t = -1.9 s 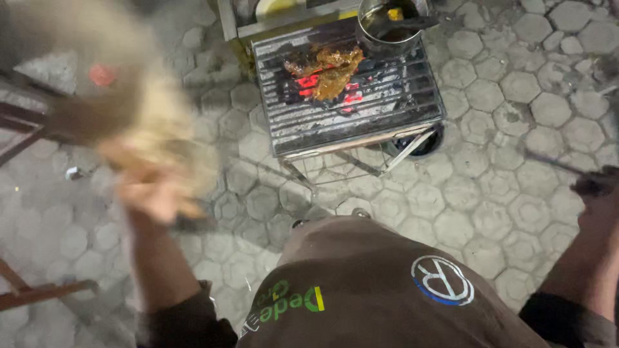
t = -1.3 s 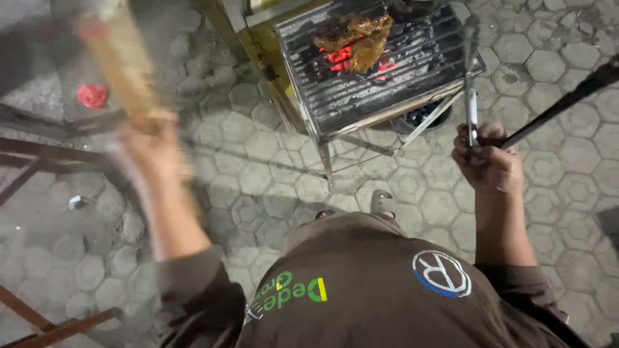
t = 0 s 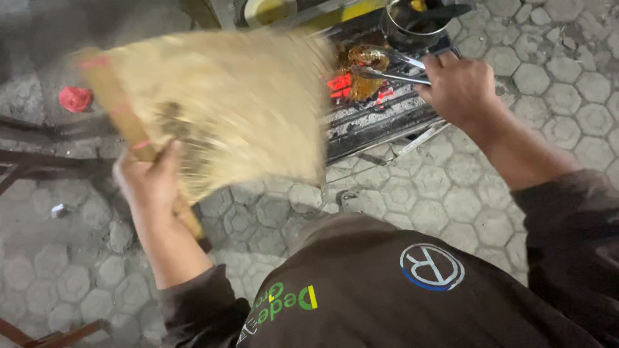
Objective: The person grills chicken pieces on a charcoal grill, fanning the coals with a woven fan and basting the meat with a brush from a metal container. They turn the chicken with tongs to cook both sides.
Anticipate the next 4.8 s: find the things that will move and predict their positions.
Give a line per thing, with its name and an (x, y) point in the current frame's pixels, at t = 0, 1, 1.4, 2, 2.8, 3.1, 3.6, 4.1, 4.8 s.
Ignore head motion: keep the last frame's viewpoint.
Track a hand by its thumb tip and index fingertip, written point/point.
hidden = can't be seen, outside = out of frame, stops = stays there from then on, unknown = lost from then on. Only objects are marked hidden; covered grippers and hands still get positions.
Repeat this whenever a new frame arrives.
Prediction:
woven bamboo hand fan: (218, 108) (228, 124) (275, 146) (173, 92) (241, 110) (218, 97) (306, 135) (292, 80) (251, 97)
metal tongs: (399, 70) (374, 62) (432, 92) (414, 98) (424, 97) (421, 90) (437, 94) (463, 60) (401, 67)
broad glazed chicken piece: (366, 86) (366, 86) (366, 86) (366, 86) (391, 71) (393, 72) hidden hidden hidden
left hand: (191, 151)/(183, 142) (171, 174)/(162, 158) (209, 164)/(199, 159) (182, 148)/(171, 132) (221, 146)/(212, 140) (224, 124)/(214, 118) (238, 151)/(230, 142) (246, 119)/(238, 108) (211, 119)/(204, 112)
right hand: (417, 90)/(433, 68) (404, 72)/(391, 53) (453, 104)/(466, 101) (428, 117)/(439, 118) (435, 122)/(456, 97) (433, 112)/(454, 99) (450, 109)/(455, 86) (476, 79)/(490, 74) (425, 78)/(429, 82)

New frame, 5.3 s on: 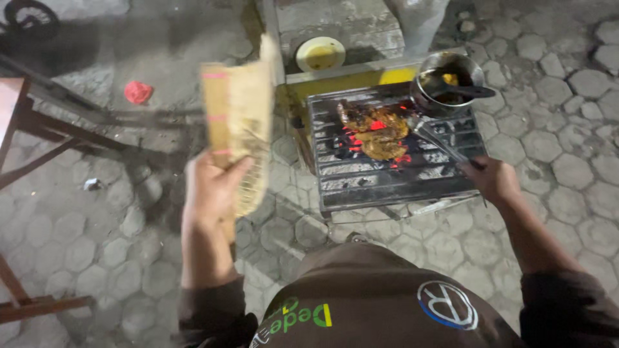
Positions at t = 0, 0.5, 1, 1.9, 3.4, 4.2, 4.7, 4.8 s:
woven bamboo hand fan: (244, 126) (287, 126) (266, 114) (287, 119) (308, 124) (289, 123) (218, 93) (287, 107)
metal tongs: (445, 146) (454, 162) (449, 151) (456, 121) (450, 141) (451, 102) (452, 71) (447, 73)
rounded glazed chicken piece: (387, 121) (419, 115) (415, 108) (413, 100) hidden hidden (429, 94) (429, 94)
left hand: (246, 155)/(241, 143) (230, 161)/(224, 153) (226, 148)/(224, 134) (262, 154)/(259, 141) (251, 152)/(241, 148) (240, 148)/(233, 135) (238, 138)/(227, 133) (278, 143)/(270, 137)
right hand: (462, 163)/(471, 160) (473, 173)/(473, 179) (476, 166)/(463, 175) (470, 144)/(482, 122) (455, 156)/(471, 152) (422, 97)/(428, 87) (470, 83)/(489, 80) (470, 82)/(488, 81)

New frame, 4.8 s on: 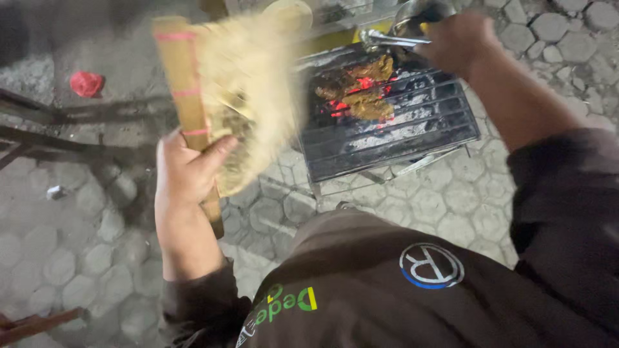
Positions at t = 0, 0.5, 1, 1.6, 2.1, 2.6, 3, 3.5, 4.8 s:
woven bamboo hand fan: (232, 97) (264, 111) (166, 68) (251, 117) (218, 105) (249, 131) (258, 146) (256, 179) (245, 89)
metal tongs: (399, 41) (402, 47) (401, 59) (432, 84) (411, 84) (438, 62) (404, 16) (353, 33) (426, 126)
rounded glazed chicken piece: (373, 70) (373, 70) (373, 70) (373, 70) (379, 67) (390, 42) (387, 49) (364, 77) (383, 67)
left hand: (228, 136)/(219, 131) (194, 138)/(184, 123) (194, 110)/(182, 107) (203, 135)/(196, 132) (205, 146)/(202, 141) (181, 161)/(175, 152) (228, 205)/(214, 180) (280, 238)/(264, 239) (210, 115)/(204, 105)
right hand: (421, 48)/(438, 45) (420, 51)/(433, 42) (423, 68)/(442, 63) (455, 94)/(465, 103) (423, 104)/(427, 113) (465, 76)/(463, 70) outside (362, 12)/(350, 13) (439, 149)/(454, 124)

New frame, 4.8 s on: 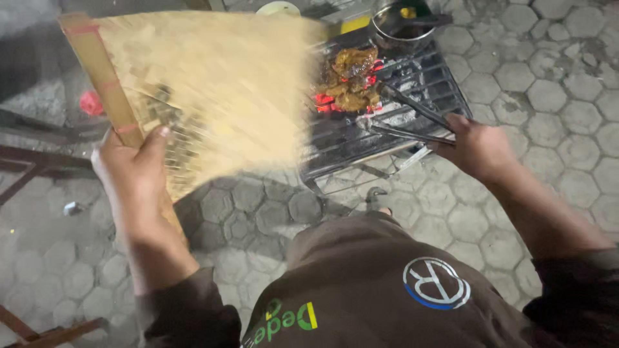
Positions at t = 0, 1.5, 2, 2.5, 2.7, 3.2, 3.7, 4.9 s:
woven bamboo hand fan: (208, 97) (191, 117) (222, 141) (213, 138) (269, 123) (246, 132) (186, 110) (252, 162)
metal tongs: (418, 121) (430, 116) (386, 68) (430, 39) (417, 79) (402, 103) (474, 150) (473, 159)
broad glazed chicken piece: (356, 98) (377, 96) (359, 108) (371, 100) stops
left hand: (170, 127)/(166, 117) (176, 160)/(168, 149) (191, 207)/(186, 197) (187, 189)/(182, 185) (236, 168)/(232, 157) (197, 158)/(185, 158) (194, 156)/(175, 148) (190, 194)/(174, 204)
right hand: (433, 144)/(448, 115) (459, 112)/(463, 121) (414, 52)/(411, 51) (465, 55)/(461, 56) (440, 99)/(440, 98) (439, 108)/(443, 100) (496, 145)/(505, 138) (443, 137)/(444, 130)

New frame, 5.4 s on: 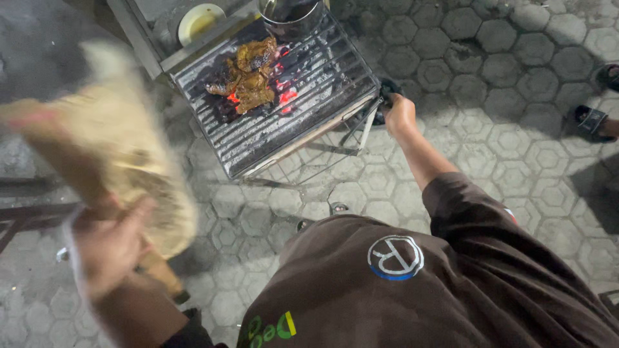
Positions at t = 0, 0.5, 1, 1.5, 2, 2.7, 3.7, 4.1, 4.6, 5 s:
woven bamboo hand fan: (116, 155) (131, 140) (220, 103) (86, 86) (530, 147) (404, 128) (390, 172) (462, 81) (359, 181) (433, 103)
metal tongs: (370, 118) (353, 128) (220, 227) stops
left hand: (141, 199)/(127, 195) (120, 183)/(100, 177) (167, 143)/(145, 135) (154, 117)/(149, 114) (274, 206)/(276, 190) (247, 261)/(251, 250) (246, 263)/(247, 250) stops
right hand: (382, 105)/(387, 94) (384, 101)/(390, 84) (418, 89)/(437, 69) (397, 119)/(411, 93) (497, 141)/(515, 124) (452, 123)/(448, 117) (430, 144)/(427, 133) (494, 124)/(481, 111) (428, 138)/(423, 136) (459, 115)/(455, 113)

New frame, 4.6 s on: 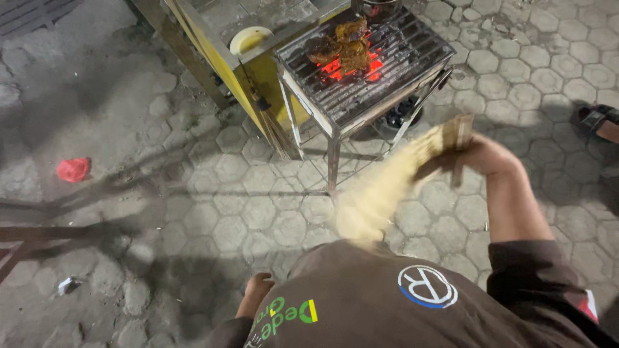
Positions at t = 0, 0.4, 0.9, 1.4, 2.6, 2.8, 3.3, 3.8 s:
woven bamboo hand fan: (397, 179) (461, 102) (431, 138) (521, 59) (468, 100) (409, 158) (545, 63) (434, 154)
right hand: (463, 130)/(456, 130) (487, 109)/(482, 108) (469, 114)/(459, 116) (516, 97)/(512, 91) (507, 107)/(498, 95) (463, 137)/(455, 126) (518, 101)/(517, 101) (465, 127)/(463, 117)

